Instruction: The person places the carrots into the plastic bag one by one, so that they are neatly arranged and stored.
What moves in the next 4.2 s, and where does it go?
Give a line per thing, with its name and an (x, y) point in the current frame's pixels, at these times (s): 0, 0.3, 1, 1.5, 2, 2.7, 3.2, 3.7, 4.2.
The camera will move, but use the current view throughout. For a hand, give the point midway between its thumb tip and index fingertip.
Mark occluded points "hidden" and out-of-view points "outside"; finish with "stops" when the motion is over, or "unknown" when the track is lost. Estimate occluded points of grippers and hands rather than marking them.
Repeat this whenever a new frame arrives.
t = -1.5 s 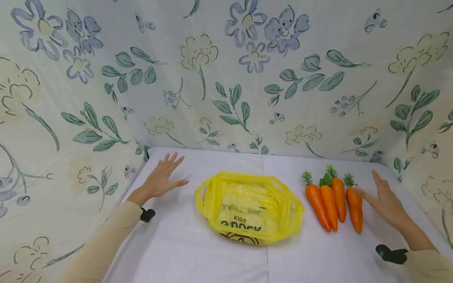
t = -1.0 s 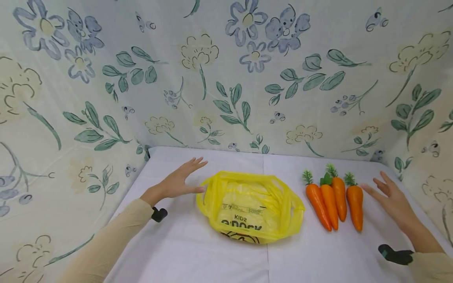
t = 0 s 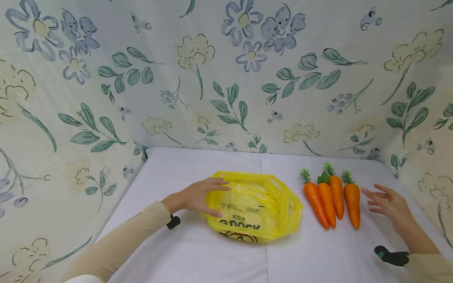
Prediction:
orange carrot with feathery top: (352, 203) (352, 203) (352, 203) (352, 203) (352, 203) (354, 203) (360, 201) (351, 196) (326, 193)
right hand: (379, 188) (377, 190) (367, 194) (365, 195) (364, 196) (364, 196) (372, 197) (364, 190) (335, 184)

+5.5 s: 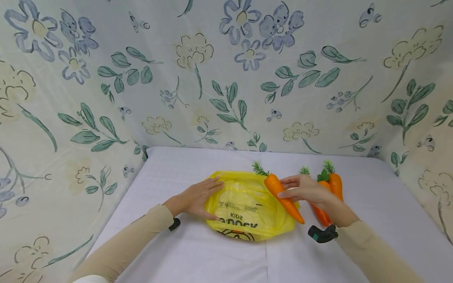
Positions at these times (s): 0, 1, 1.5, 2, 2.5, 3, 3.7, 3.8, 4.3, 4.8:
orange carrot with feathery top: (282, 197) (256, 202) (249, 203) (243, 205) (237, 205) (232, 205) (228, 204) stops
right hand: (282, 189) (255, 198) (250, 199) (245, 200) (240, 202) (235, 202) (232, 200) stops

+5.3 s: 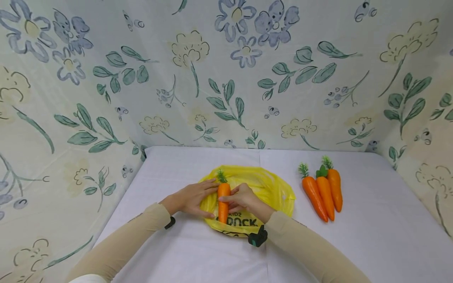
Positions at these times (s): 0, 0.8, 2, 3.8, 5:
right hand: (228, 197) (237, 187) (322, 158) (345, 182) unknown

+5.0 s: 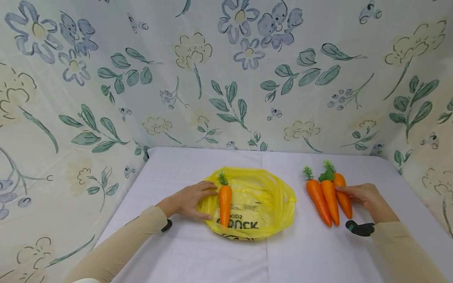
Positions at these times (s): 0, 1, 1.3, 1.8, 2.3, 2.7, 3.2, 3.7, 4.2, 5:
orange carrot with feathery top: hidden (350, 188) (347, 184) (329, 179) (302, 174) (288, 176) (275, 185) (264, 192) (257, 201) (248, 204)

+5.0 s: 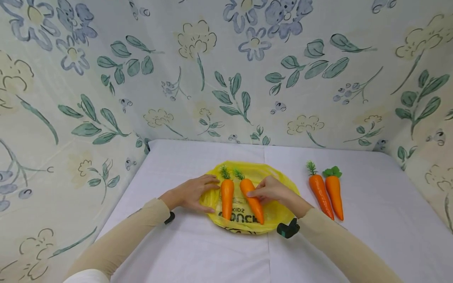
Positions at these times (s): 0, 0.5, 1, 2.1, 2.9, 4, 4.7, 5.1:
orange carrot with feathery top: (252, 199) (246, 199) (241, 199) stops
right hand: (254, 197) (248, 197) (245, 197) (242, 198) (246, 197) (272, 166) (301, 161) (322, 162)

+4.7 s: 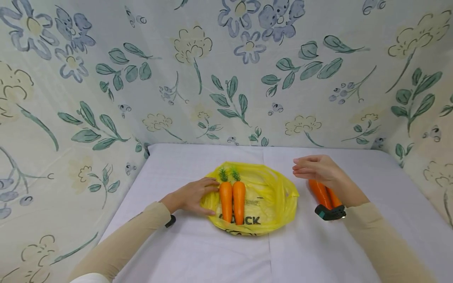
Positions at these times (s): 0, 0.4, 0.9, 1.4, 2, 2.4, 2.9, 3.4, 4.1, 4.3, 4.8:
orange carrot with broad leaves: (334, 197) (334, 197) (334, 197) (334, 197) (334, 197) (334, 197) (334, 197) (334, 195) (336, 192) (337, 189) (332, 184)
right hand: (299, 161) (320, 161) (337, 169) (348, 182) (346, 185) (344, 185) (343, 185) (343, 187) (344, 185) (346, 181) (341, 174)

